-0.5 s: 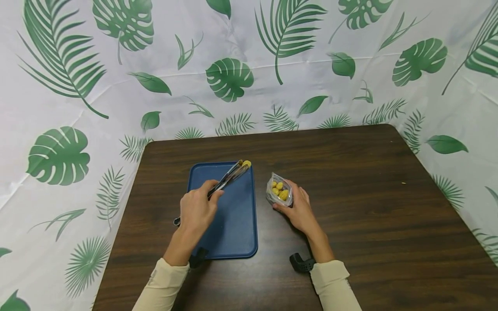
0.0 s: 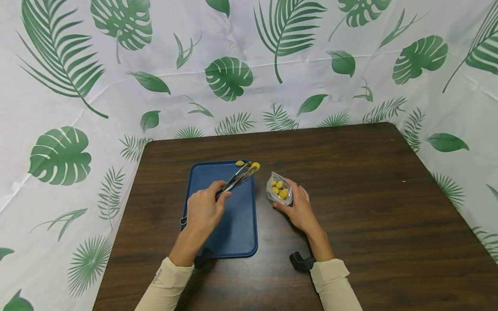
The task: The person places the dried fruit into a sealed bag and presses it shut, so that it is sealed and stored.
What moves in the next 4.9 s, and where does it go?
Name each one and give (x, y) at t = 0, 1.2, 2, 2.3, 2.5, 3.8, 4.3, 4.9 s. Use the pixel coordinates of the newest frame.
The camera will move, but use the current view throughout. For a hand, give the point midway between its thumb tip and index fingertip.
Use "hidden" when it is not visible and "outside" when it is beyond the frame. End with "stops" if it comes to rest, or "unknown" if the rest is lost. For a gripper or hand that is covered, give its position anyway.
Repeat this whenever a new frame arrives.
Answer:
metal tongs: (221, 192) (238, 195) (221, 185) (219, 183) (218, 181) (214, 183) (208, 183) (205, 185)
yellow dried fruit piece: (240, 163) (240, 163) (240, 163) (240, 163) (240, 163) (238, 163) (233, 159) (230, 156)
left hand: (231, 188) (249, 192) (232, 180) (229, 178) (227, 177) (225, 177) (218, 177) (215, 179)

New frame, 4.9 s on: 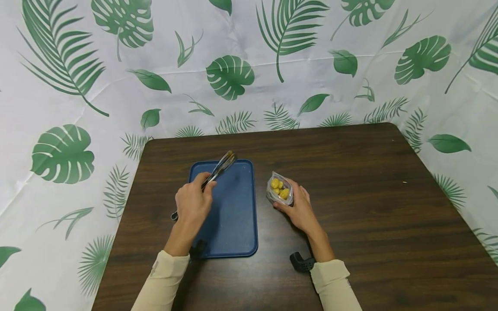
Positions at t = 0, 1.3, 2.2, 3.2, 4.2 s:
metal tongs: (205, 184) (227, 194) (246, 199) (254, 198) (221, 193)
yellow dried fruit piece: (231, 155) (258, 165) (278, 175) hidden hidden
left hand: (215, 178) (238, 189) (258, 195) (264, 193) (232, 185)

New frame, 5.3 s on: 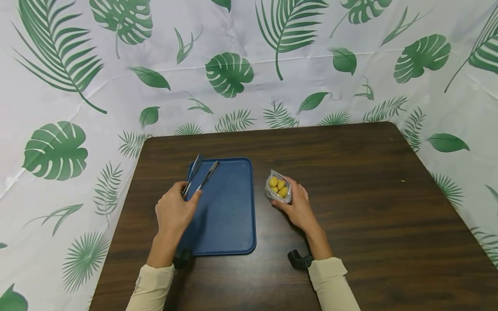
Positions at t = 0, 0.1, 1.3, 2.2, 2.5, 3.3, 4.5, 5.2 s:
metal tongs: (189, 192) (188, 193) (164, 199) (160, 204) stops
left hand: (196, 187) (194, 187) (171, 190) (166, 191) (213, 177) (269, 186) (264, 152) (270, 159)
right hand: (281, 190) (280, 190) (281, 189) (283, 189) (286, 191) (294, 193) (296, 209) (308, 181)

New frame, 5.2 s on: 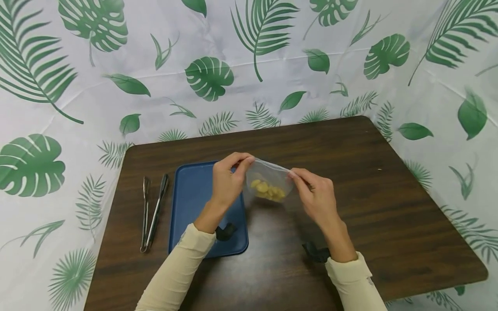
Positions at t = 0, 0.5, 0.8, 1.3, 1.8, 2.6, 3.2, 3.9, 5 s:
clear zip bag of dried fruit: (269, 182) (266, 179) (269, 179) (273, 182) (271, 179) (270, 183) (270, 183) (270, 196) (269, 210)
left hand: (255, 158) (254, 192) (253, 192) (250, 197) (250, 194) (249, 194) (250, 196) (259, 184) (263, 197)
right hand: (292, 176) (291, 169) (295, 169) (301, 167) (302, 168) (296, 169) (293, 167) (291, 178) (285, 198)

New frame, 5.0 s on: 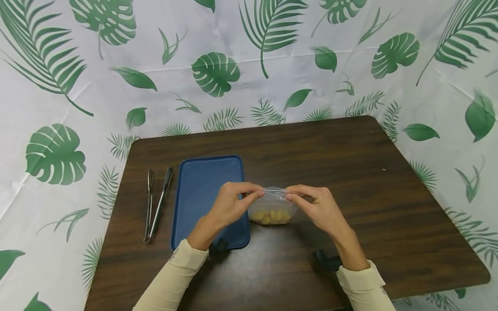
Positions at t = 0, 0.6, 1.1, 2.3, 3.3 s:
left hand: (266, 193) (269, 196) (271, 197) (262, 202) (263, 184)
right hand: (288, 195) (280, 198) (273, 199) (288, 203) (285, 179)

